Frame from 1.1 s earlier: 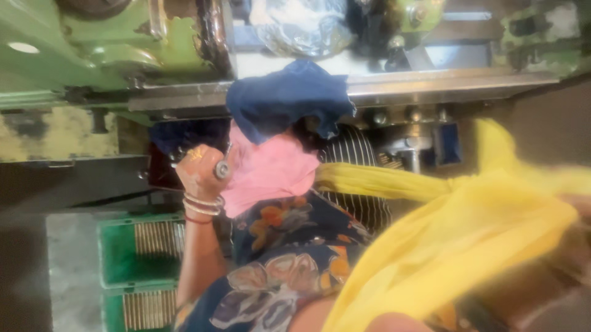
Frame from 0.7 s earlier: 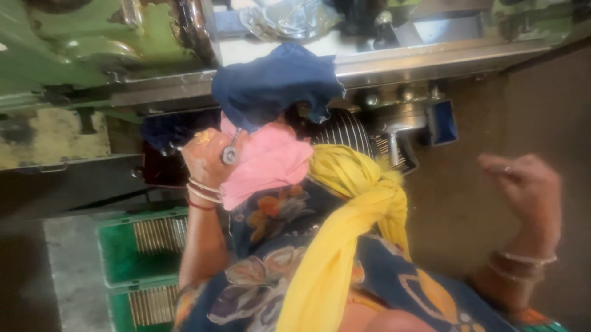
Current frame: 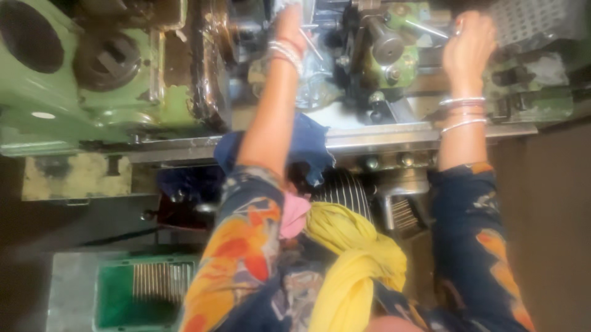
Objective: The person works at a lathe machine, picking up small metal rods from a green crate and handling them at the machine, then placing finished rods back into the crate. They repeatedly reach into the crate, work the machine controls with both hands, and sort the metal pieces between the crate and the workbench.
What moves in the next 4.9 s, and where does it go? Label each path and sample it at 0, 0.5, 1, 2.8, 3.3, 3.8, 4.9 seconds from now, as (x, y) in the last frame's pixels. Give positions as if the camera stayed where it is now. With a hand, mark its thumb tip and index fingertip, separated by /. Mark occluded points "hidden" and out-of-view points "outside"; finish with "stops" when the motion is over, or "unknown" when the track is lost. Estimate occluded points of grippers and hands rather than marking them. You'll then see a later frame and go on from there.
tailstock lever with black knob: (428, 29) (430, 31) (429, 31) (434, 30) (435, 46) (436, 35) (436, 35)
small metal rod: hidden hidden hidden (304, 40) hidden hidden (196, 227)
left hand: outside/(301, 5) (289, 13)/(292, 23) (290, 14)/(291, 22) (273, 21)/(283, 30) unknown
right hand: (464, 32)/(462, 19) (460, 49)/(460, 35) (461, 53)/(462, 38) (466, 45)/(460, 36) (452, 68)/(452, 53) unknown

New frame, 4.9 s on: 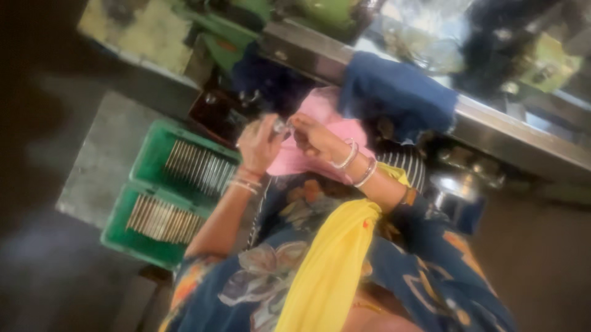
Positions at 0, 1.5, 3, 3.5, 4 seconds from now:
round metal clamp collar: (280, 125) (306, 119) (294, 106) (327, 109) hidden
left hand: (281, 128)/(272, 116) (188, 196)/(188, 196) (222, 137)/(220, 133) (327, 121)/(330, 107) (361, 135)/(358, 126)
right hand: (299, 117)/(295, 127) (316, 120)/(316, 122) (308, 117)/(309, 128) (341, 118)/(338, 125) (356, 128)/(358, 144)

